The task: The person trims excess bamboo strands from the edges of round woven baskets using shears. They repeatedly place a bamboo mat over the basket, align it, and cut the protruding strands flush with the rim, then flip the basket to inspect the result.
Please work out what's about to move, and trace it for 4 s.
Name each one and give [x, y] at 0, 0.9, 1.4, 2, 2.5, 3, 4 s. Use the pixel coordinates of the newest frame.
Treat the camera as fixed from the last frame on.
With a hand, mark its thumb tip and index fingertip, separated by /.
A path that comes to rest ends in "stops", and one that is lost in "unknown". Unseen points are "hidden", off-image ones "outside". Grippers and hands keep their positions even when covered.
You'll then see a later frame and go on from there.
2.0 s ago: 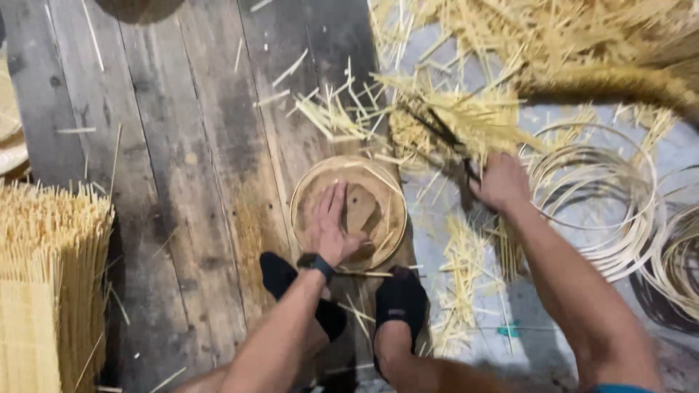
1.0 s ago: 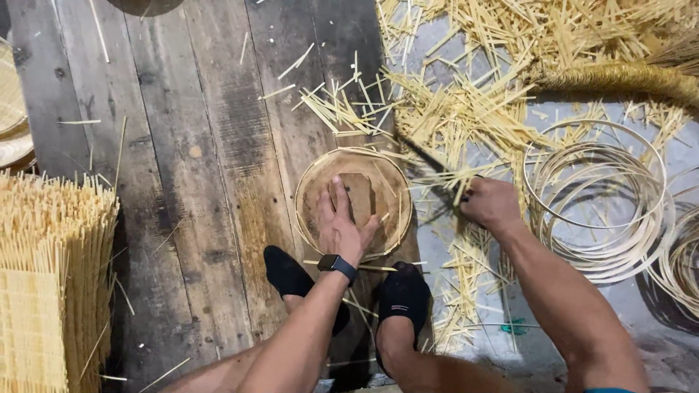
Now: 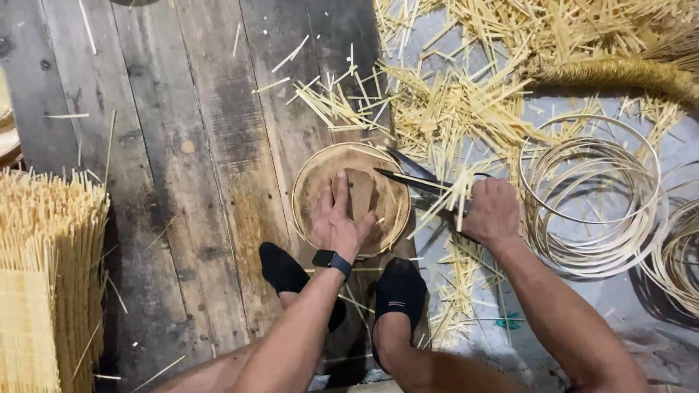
black metal shears: [437, 187] [470, 183] stops
round wooden mold with handle: [351, 200] [366, 214] [367, 217] [358, 221] [363, 219] [360, 216] [372, 185]
round woven bamboo basket: [351, 201] [364, 215] [365, 219] [359, 218] [365, 211] [362, 205] [369, 137]
left hand: [372, 218]/[341, 170] [379, 156]/[363, 155] [344, 153]/[339, 149] [311, 199]/[306, 197] [330, 245]/[343, 244] [352, 251]/[358, 242] [328, 181]/[324, 155]
right hand: [447, 209]/[478, 194] [405, 190]/[408, 188] [407, 211]/[410, 207] [411, 213]/[414, 219] [406, 244]/[398, 242] [400, 240]/[395, 243] [361, 208]/[392, 162]

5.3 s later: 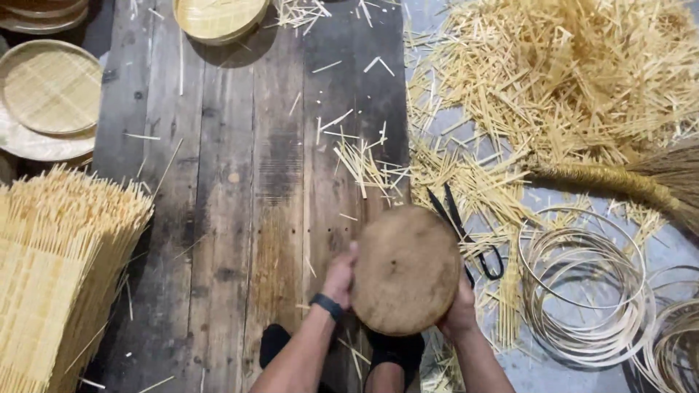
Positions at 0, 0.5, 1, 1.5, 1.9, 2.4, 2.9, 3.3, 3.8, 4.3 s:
round wooden mold with handle: [405, 270] [353, 262] [354, 246] [347, 237] [347, 237] [347, 237] hidden hidden hidden hidden
woven bamboo mat: [31, 300] [31, 300] [32, 295] [36, 269] [57, 255] [29, 198] [348, 231] [345, 227] [343, 225] [341, 232]
left hand: [361, 246]/[381, 252] [139, 243]/[124, 233] [89, 308]/[77, 314] [81, 272]/[77, 267] [115, 251]/[103, 246] [190, 237]/[191, 207] [346, 288]/[345, 257] [331, 250]/[297, 222] [330, 250]/[300, 222] [332, 262]/[362, 238]
right hand: [453, 265]/[433, 247] [383, 294]/[382, 287] [389, 281]/[387, 286] [386, 288]/[382, 296] [384, 282]/[381, 292] [419, 258]/[403, 261] [423, 245]/[429, 235] [379, 255]/[405, 224] [378, 252]/[403, 224] [379, 261]/[404, 233]

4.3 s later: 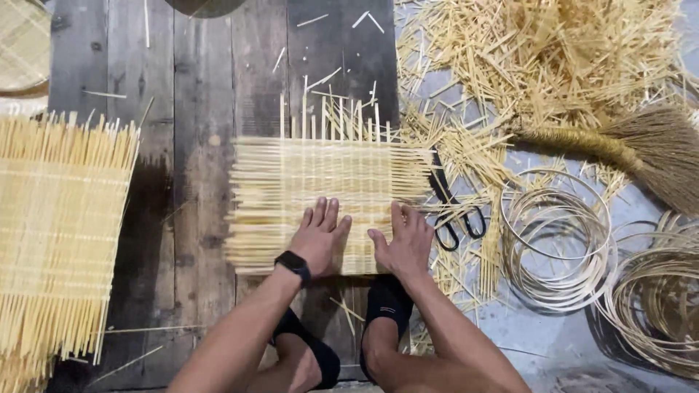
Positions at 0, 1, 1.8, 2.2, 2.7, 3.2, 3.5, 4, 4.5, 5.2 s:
woven bamboo mat: [335, 205] [344, 211] [344, 211] [344, 211] [344, 211] [344, 211] [344, 211] [344, 211] [344, 211] [352, 183]
thin bamboo hoop: [556, 214] [568, 220] [396, 193] [363, 183] [347, 212] [345, 211] [343, 210] [348, 207] [345, 215] [351, 201]
left hand: [321, 236]/[353, 211] [340, 260]/[357, 215] [294, 158]/[310, 178] [264, 160]/[269, 186] [281, 208]/[279, 201] [286, 214]/[283, 208] [286, 206]/[282, 198] [288, 212]/[285, 208] [295, 195]/[288, 186] [353, 145]/[352, 144]
right hand: [371, 234]/[396, 206] [580, 266]/[577, 264] [495, 162]/[473, 133] [461, 160]/[443, 190] [407, 203]/[409, 197] [401, 208]/[404, 203] [399, 210]/[407, 206] [405, 207]/[408, 205] [395, 206]/[406, 200] [341, 227]/[340, 205]

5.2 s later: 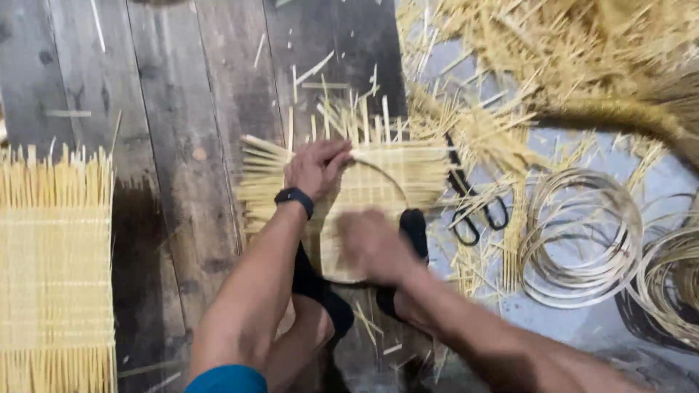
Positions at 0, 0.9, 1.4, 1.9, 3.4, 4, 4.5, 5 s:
black metal shears: [467, 192] [467, 192] [467, 192] [467, 192] [449, 246] [436, 194] [440, 188] [426, 190]
woven bamboo mat: [352, 207] [343, 210] [337, 215] [326, 218] [352, 212] stops
thin bamboo hoop: [352, 218] [343, 215] [340, 219] [327, 220] hidden hidden hidden hidden
left hand: [349, 156]/[347, 152] [348, 143]/[333, 157] [304, 136]/[302, 123] [282, 156]/[281, 170] [369, 219]/[349, 174] [380, 211]/[345, 177] [362, 231]/[357, 189] [397, 241]/[370, 189]
right hand: [343, 255]/[340, 227] [379, 153]/[381, 165] [313, 132]/[320, 150] [307, 150]/[317, 161] [452, 264]/[467, 271] [463, 206]/[467, 201] [447, 199]/[462, 192] [446, 192]/[459, 189]

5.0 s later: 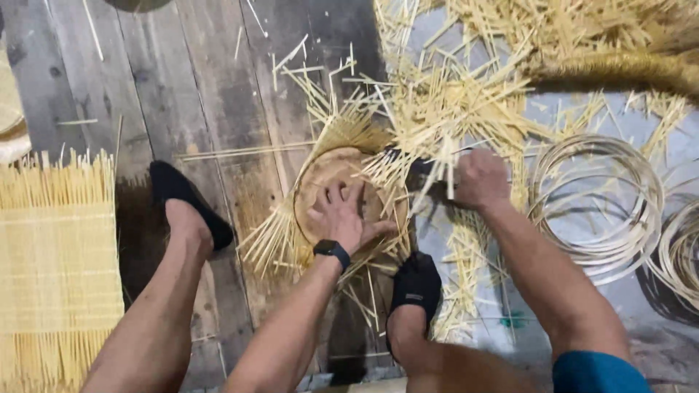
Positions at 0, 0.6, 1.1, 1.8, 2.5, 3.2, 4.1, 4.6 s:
black metal shears: [431, 171] [403, 164] [401, 159] [421, 169] [400, 167] [426, 173] [423, 167] [417, 167]
left hand: [393, 226]/[364, 175] [373, 233]/[376, 190] [354, 243]/[380, 208] [371, 230]/[334, 177] [357, 242]/[348, 183] [375, 233]/[362, 196] [376, 262]/[377, 200] [362, 243]/[353, 183]
right hand: [451, 172]/[465, 168] [437, 168]/[443, 158] [438, 170]/[440, 157] [450, 180]/[461, 174] [425, 172]/[433, 163] [456, 177]/[457, 168] [431, 180]/[431, 161] [437, 159]/[440, 144]

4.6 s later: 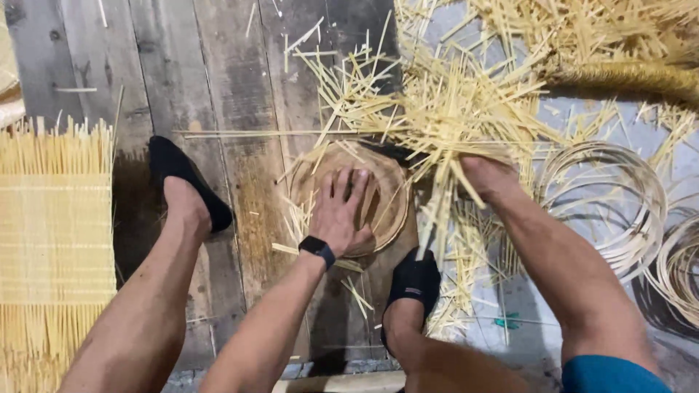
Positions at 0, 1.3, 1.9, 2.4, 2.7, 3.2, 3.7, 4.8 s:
black metal shears: [426, 158] [477, 142] stops
round wooden mold with handle: [349, 199] [371, 213] [377, 215] [372, 213] [374, 212] [370, 196] [405, 217] [468, 227]
woven bamboo mat: [349, 199] [371, 214] [377, 216] [372, 214] [374, 213] [370, 197] [402, 204] [327, 73]
left hand: [367, 232]/[361, 171] [360, 134]/[352, 147] [387, 150]/[367, 148] [322, 204]/[317, 204] [320, 203]/[314, 202] [344, 234]/[353, 236] [385, 251]/[364, 203] [315, 138]/[323, 130]
right hand: [447, 151]/[452, 136] [434, 208]/[445, 211] [427, 182]/[429, 183] [425, 225]/[423, 229] [432, 218]/[428, 223] [413, 228]/[406, 226] [426, 215]/[405, 206] [510, 234]/[484, 208]

